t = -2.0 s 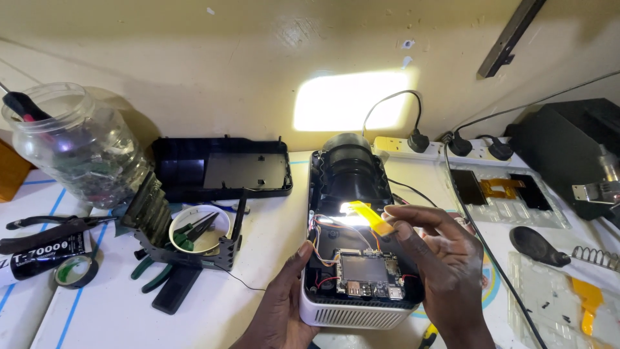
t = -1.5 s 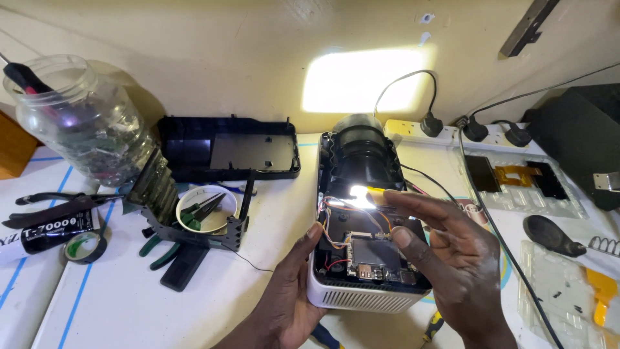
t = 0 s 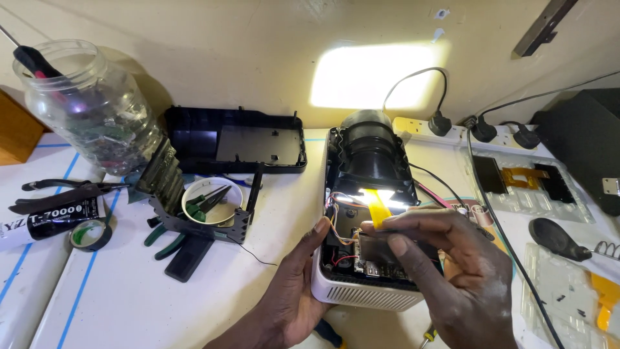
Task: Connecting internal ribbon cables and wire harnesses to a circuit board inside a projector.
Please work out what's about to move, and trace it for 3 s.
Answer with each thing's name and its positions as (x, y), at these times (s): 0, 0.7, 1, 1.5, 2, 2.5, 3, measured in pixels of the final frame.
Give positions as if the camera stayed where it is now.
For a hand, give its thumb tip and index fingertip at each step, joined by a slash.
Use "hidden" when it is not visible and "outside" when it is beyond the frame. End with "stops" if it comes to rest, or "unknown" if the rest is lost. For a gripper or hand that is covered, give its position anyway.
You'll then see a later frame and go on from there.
orange ribbon cable: (378, 210) (381, 179) (382, 178) (391, 192) (387, 228) stops
right hand: (396, 239)/(393, 223) (396, 246)/(403, 187) (402, 239)/(404, 185) (405, 234)/(424, 168) (358, 338)/(345, 319) (357, 309)/(338, 305) (351, 312)/(337, 307)

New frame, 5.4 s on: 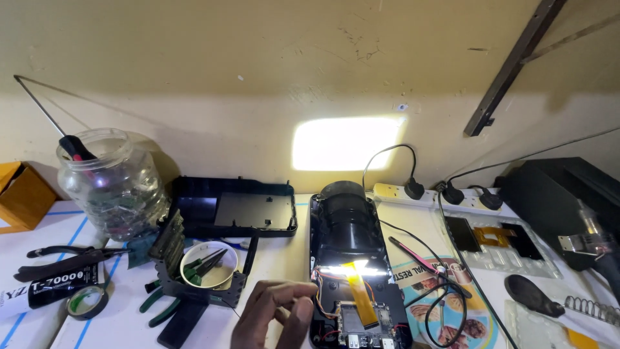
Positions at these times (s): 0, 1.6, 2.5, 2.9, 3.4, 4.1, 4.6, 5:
orange ribbon cable: (360, 296) (360, 296) (364, 272) (350, 261) (365, 259) (370, 277) (359, 253) (350, 230)
left hand: (308, 311)/(313, 294) (348, 326)/(353, 284) (349, 283)/(350, 250) (352, 269)/(354, 262) (356, 269)/(357, 264) (355, 268)/(355, 255) (355, 253)/(354, 243) (348, 239)/(335, 215)

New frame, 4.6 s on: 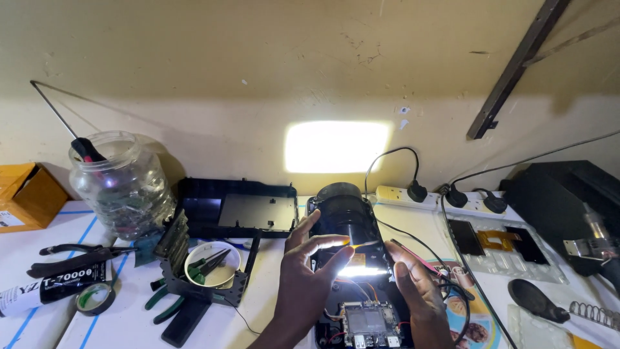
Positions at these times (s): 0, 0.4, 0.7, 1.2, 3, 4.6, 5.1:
orange ribbon cable: (355, 251) (347, 229) (346, 230) (365, 276) (359, 299) stops
left hand: (351, 251)/(350, 241) (345, 238)/(333, 214) (348, 241)/(322, 209) (355, 270)/(333, 217) outside/(296, 325) unknown
right hand: (400, 264)/(384, 243) (405, 262)/(384, 244) (403, 262)/(387, 245) (416, 272)/(401, 253) (409, 345)/(397, 316) (402, 192)/(421, 191) (408, 193)/(421, 196)

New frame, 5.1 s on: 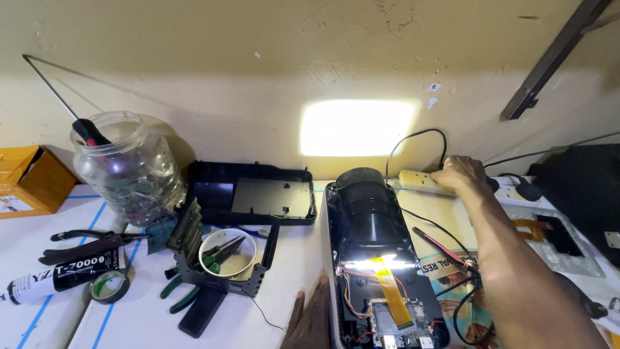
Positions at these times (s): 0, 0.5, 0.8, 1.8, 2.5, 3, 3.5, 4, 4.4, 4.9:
black power plug with cord: (442, 173) (444, 170) (438, 202) (437, 215) stops
right hand: (433, 176)/(447, 179) (438, 163)/(460, 169) (425, 208)/(438, 203) (446, 308)/(439, 299) (447, 305)/(439, 296) (444, 307)/(438, 295) (446, 308)/(438, 295) (446, 304)/(441, 292) (420, 286)/(415, 276) (345, 279)/(335, 272)

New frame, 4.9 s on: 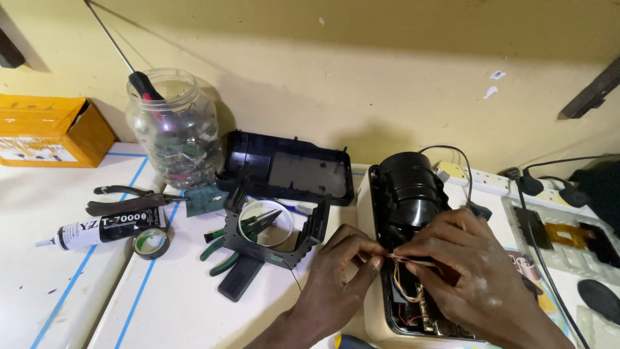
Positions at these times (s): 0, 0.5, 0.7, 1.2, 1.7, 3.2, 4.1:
orange ribbon cable: (455, 280) (455, 280) (455, 280) (464, 265) (460, 252) (462, 247) (441, 249)
multicolored wire harness: (395, 258) (407, 263) (420, 258) (425, 261) (437, 260) (444, 264) (427, 288)
left hand: (379, 259)/(386, 255) (380, 270)/(409, 259) (377, 277)/(417, 258) (380, 279)/(427, 260) (450, 295)/(447, 276) (436, 283)/(433, 285) (439, 261)/(427, 249)
right hand: (405, 263)/(393, 255) (421, 261)/(408, 258) (495, 258)/(473, 234) (478, 279)/(467, 259) (470, 256)/(455, 247) (467, 249)/(457, 245) (443, 267)/(439, 260)

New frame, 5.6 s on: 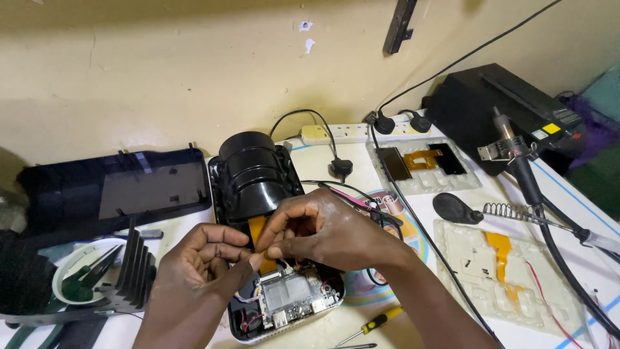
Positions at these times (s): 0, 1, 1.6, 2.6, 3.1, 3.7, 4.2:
left hand: (256, 254)/(247, 244) (248, 263)/(244, 248) stops

